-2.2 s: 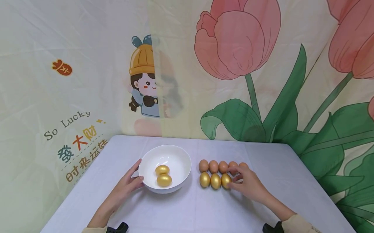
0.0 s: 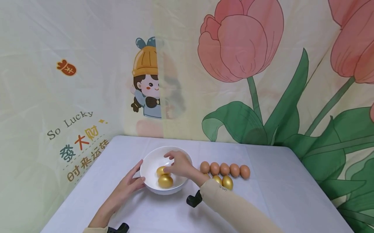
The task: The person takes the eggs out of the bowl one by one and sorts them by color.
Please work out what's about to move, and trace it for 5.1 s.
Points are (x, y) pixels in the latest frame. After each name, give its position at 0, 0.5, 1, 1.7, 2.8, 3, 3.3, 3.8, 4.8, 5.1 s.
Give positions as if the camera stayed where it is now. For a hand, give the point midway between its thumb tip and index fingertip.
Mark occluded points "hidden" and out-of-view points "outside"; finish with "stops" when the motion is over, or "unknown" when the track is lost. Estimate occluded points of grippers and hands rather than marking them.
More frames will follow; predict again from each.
golden egg: (162, 171) (156, 173) (152, 173) (157, 167) (228, 169) (237, 174) (241, 179) (239, 183) stops
right hand: (162, 165) (155, 171) (150, 175) (155, 168) (227, 171) (236, 176) (238, 179) (237, 185) (240, 179) (240, 173)

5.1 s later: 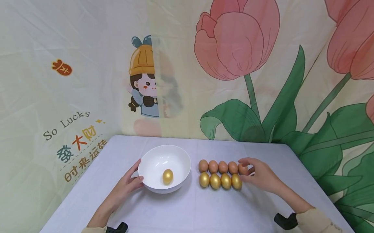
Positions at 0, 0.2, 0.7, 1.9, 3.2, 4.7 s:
golden egg: (168, 177) (168, 177) (168, 177) (162, 178) (154, 168) (249, 175)
right hand: (238, 171) (233, 166) (206, 160) (161, 172) (152, 169) (247, 176)

